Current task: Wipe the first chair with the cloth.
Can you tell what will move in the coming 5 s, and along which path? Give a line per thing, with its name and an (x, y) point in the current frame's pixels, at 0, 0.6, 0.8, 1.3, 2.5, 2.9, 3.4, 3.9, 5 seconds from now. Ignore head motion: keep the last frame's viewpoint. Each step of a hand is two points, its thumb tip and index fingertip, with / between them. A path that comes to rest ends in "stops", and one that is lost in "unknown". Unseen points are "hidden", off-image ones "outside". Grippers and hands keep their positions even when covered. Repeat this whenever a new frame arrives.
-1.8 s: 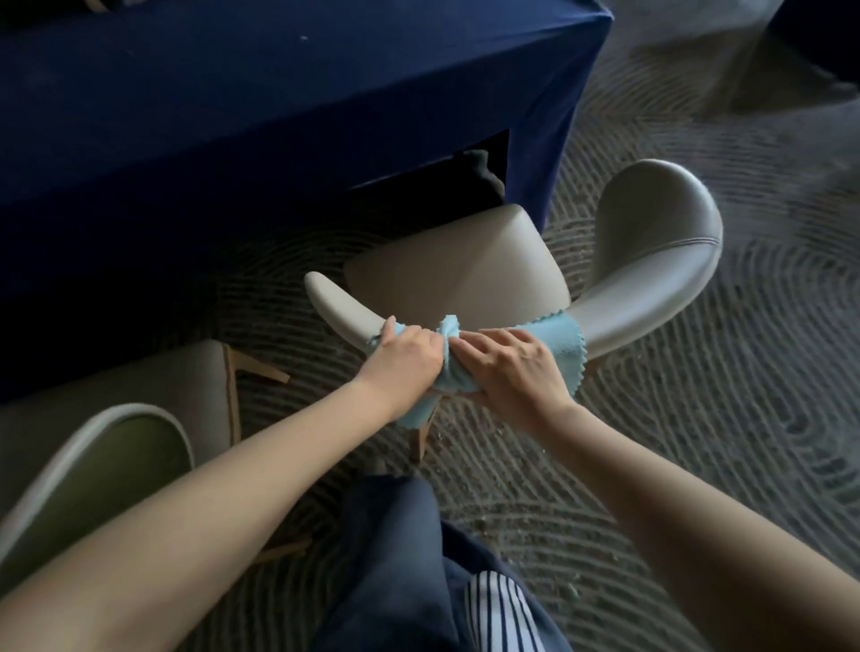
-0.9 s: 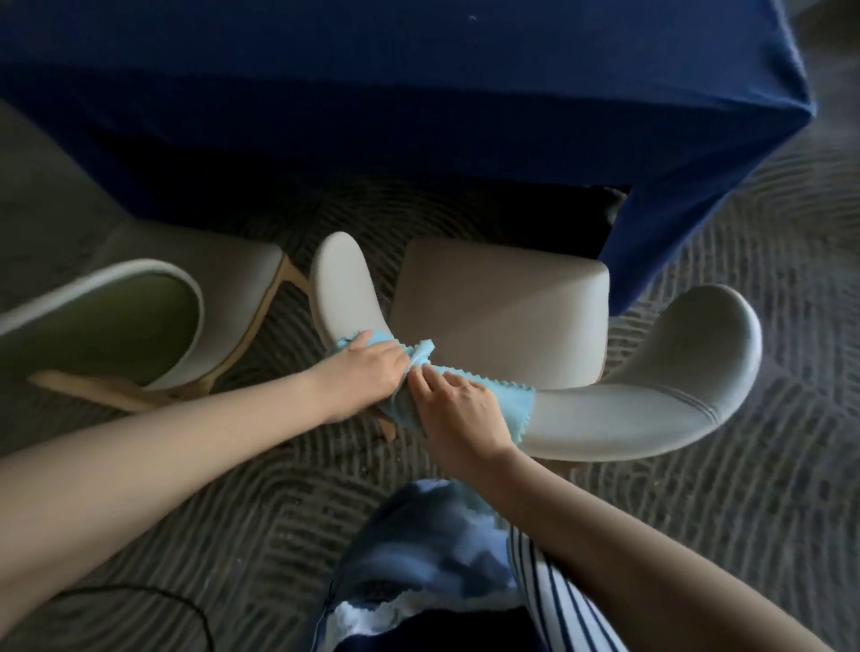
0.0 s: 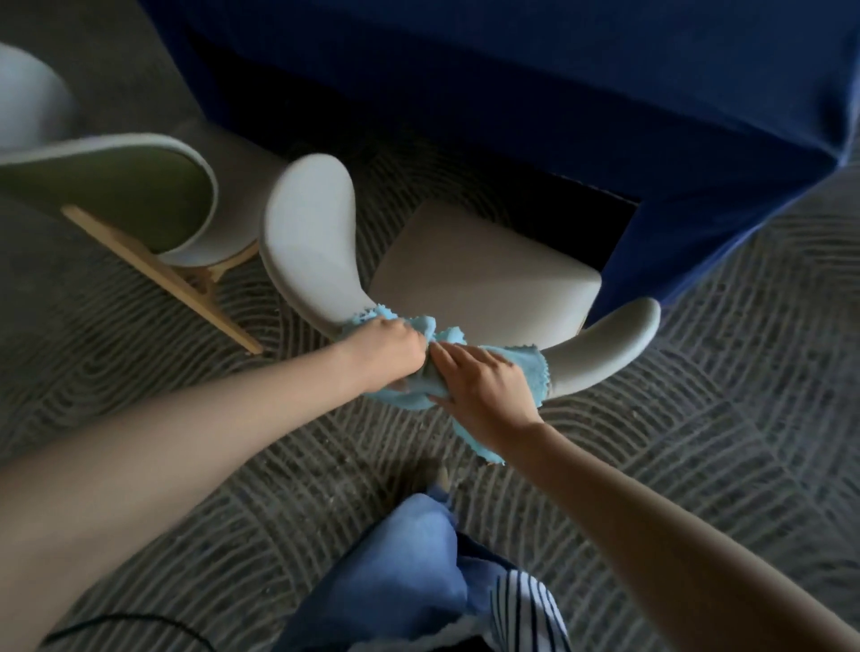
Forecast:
light blue cleaning cloth: (441, 366) (489, 372) (537, 382) (621, 353) (531, 375) (489, 368) (405, 344) (350, 319) (302, 249)
left hand: (402, 352)/(407, 335) (416, 384)/(431, 376) (465, 408)/(481, 396) (590, 363)/(564, 381) (470, 369)/(478, 361) (437, 352)/(451, 347) (359, 314)/(379, 320) (308, 281)/(329, 281) (269, 193)/(307, 198)
right hand: (428, 385)/(437, 353) (491, 390)/(487, 360) (538, 389)/(528, 357) (617, 369)/(596, 328) (507, 403)/(507, 359) (471, 408)/(471, 353) (379, 380)/(394, 332) (323, 353)/(346, 302) (282, 239)/(299, 220)

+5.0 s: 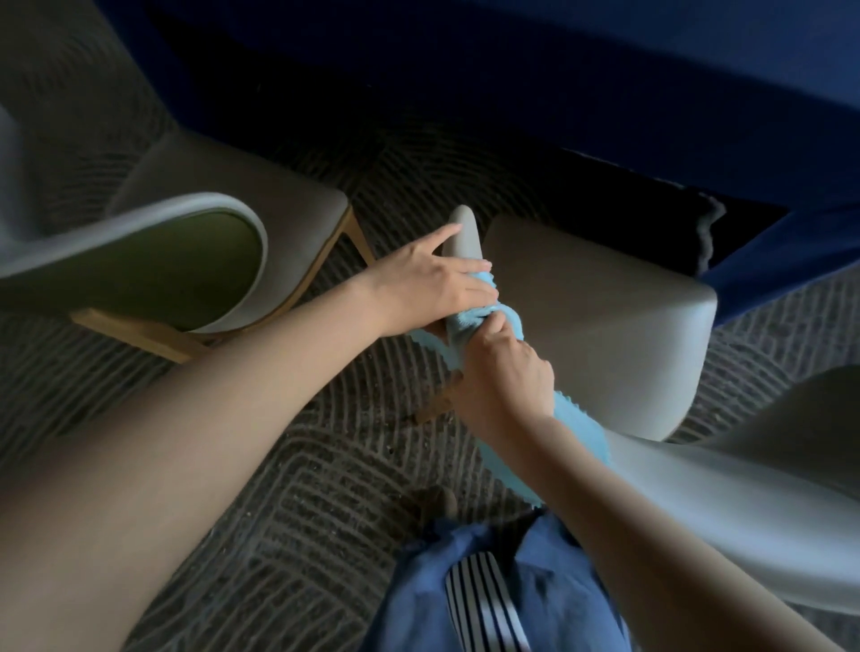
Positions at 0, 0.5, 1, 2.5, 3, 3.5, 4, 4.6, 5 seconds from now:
light blue cleaning cloth: (504, 370) (473, 346) (479, 349) (752, 529) outside outside outside outside outside
left hand: (432, 288)/(489, 289) (440, 258)/(494, 247) (448, 255)/(497, 243) (632, 523)/(638, 508) (797, 573)/(781, 529) outside outside outside outside
right hand: (472, 359)/(488, 326) (453, 311)/(478, 280) (445, 307)/(475, 283) (703, 544)/(694, 500) (845, 565)/(832, 521) outside outside outside outside

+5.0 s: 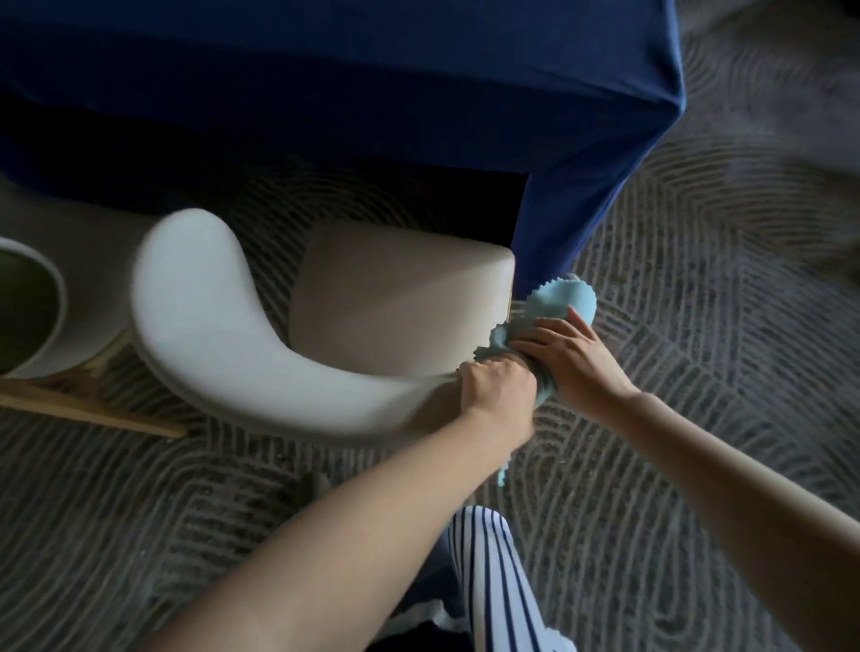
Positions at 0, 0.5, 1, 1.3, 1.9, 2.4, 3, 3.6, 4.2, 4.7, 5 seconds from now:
light blue cleaning cloth: (532, 352) (453, 396) (306, 407) (248, 388) (196, 331) (187, 287) (190, 272) (169, 270) (184, 289) (178, 314) (205, 332)
left hand: (514, 395)/(506, 354) (391, 414)/(411, 377) (225, 404)/(254, 383) (183, 347)/(202, 349) (141, 271)/(166, 281) (141, 226)/(167, 239) (172, 203)/(213, 203) (122, 186)/(165, 144) (173, 247)/(201, 223) (146, 310)/(186, 272) (180, 348)/(193, 330)
right hand: (534, 372)/(510, 346) (426, 450)/(424, 392) (289, 432)/(289, 388) (236, 412)/(236, 368) (169, 362)/(166, 327) (154, 263)/(171, 240) (168, 236)/(189, 219) (163, 259)/(198, 205) (159, 270)/(195, 237) (159, 338)/(182, 291) (199, 375)/(208, 325)

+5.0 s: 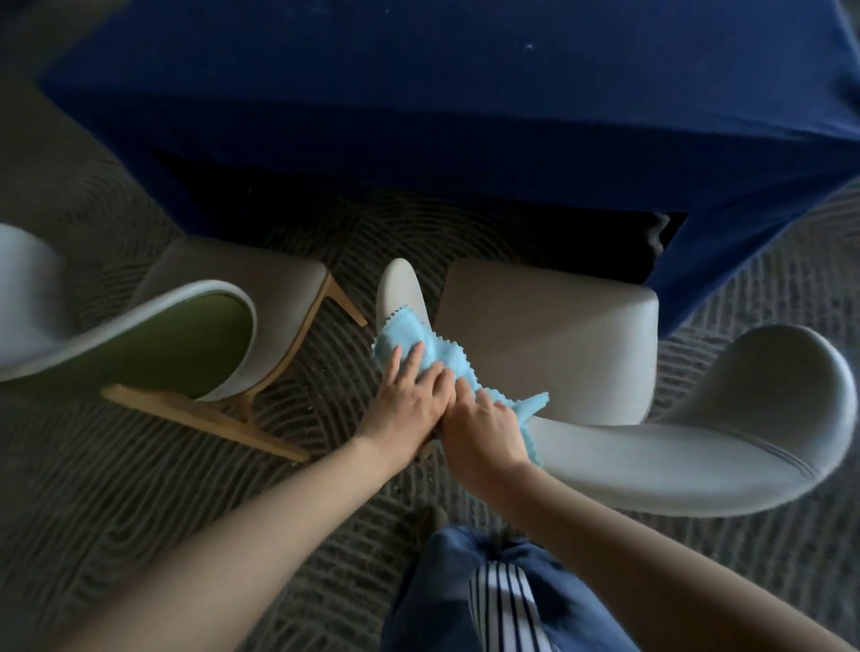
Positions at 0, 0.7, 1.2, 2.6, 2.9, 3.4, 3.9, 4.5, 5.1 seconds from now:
light blue cleaning cloth: (450, 379) (609, 446) (728, 455) (782, 388) (794, 404) (739, 446) (600, 456) (497, 417) (443, 359)
left hand: (429, 394)/(442, 377) (590, 465)/(595, 438) (718, 533)/(704, 470) (795, 417)/(761, 390) (772, 442)/(755, 408) (685, 477)/(679, 445) (545, 452)/(543, 437) (437, 387)/(444, 379) (388, 312)/(389, 319)
right hand: (447, 421)/(448, 372) (601, 491)/(597, 460) (765, 498)/(729, 457) (795, 420)/(771, 387) (775, 462)/(766, 416) (695, 507)/(692, 454) (565, 493)/(565, 463) (445, 442)/(450, 422) (401, 342)/(402, 330)

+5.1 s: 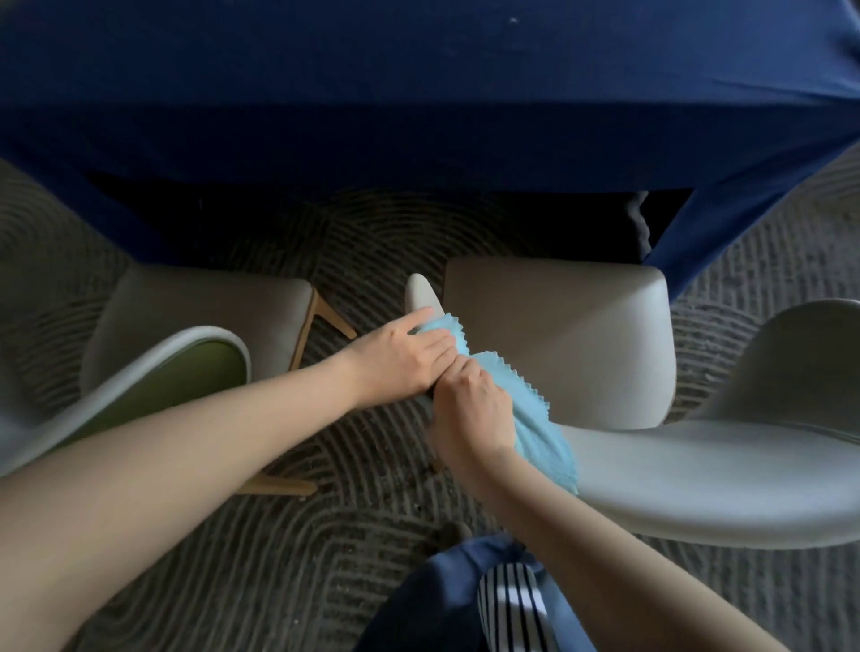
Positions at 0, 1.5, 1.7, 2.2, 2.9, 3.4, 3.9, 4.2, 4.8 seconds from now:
light blue cleaning cloth: (504, 397) (438, 355) (448, 358) (511, 422) (661, 480) (779, 487) (859, 455) (856, 432) outside
left hand: (431, 350)/(427, 354) (396, 290)/(425, 263) (396, 315)/(432, 279) (460, 428)/(492, 381) (642, 507)/(626, 479) (758, 503)/(730, 476) outside/(828, 494) outside/(849, 497) outside/(834, 367)
right hand: (452, 384)/(448, 368) (407, 333)/(428, 280) (415, 355)/(435, 294) (490, 454)/(493, 402) (679, 522)/(659, 498) (809, 519)/(764, 480) outside/(847, 445) outside/(852, 425) outside

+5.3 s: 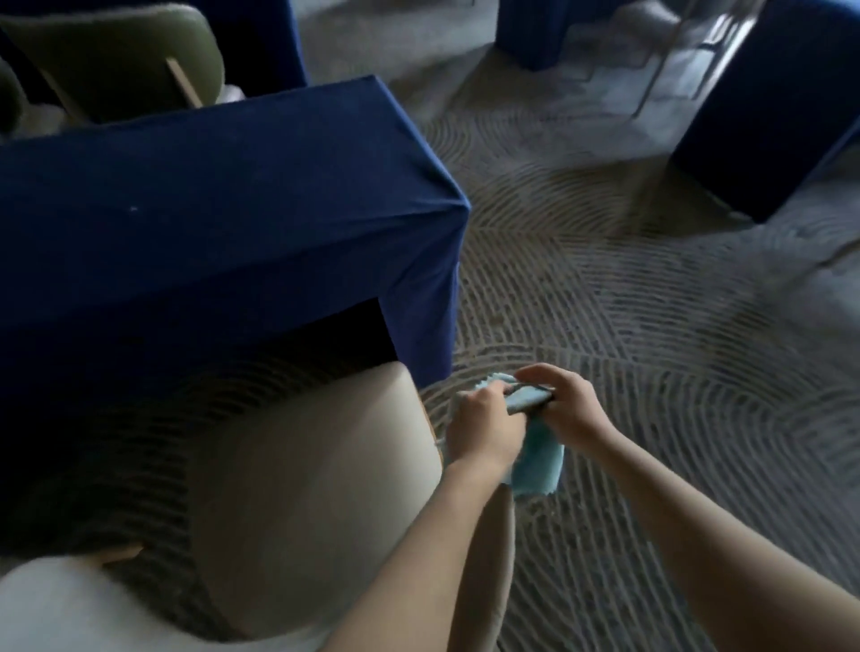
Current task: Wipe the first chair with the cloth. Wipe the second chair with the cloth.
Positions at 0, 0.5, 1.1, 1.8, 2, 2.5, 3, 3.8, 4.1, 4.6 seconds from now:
light blue cleaning cloth: (527, 428) (762, 432) outside outside outside outside outside outside outside outside
left hand: (517, 405)/(518, 382) (749, 400)/(768, 394) outside outside outside outside outside outside outside outside
right hand: (543, 407)/(517, 377) (770, 418)/(759, 392) outside outside outside outside outside outside outside outside

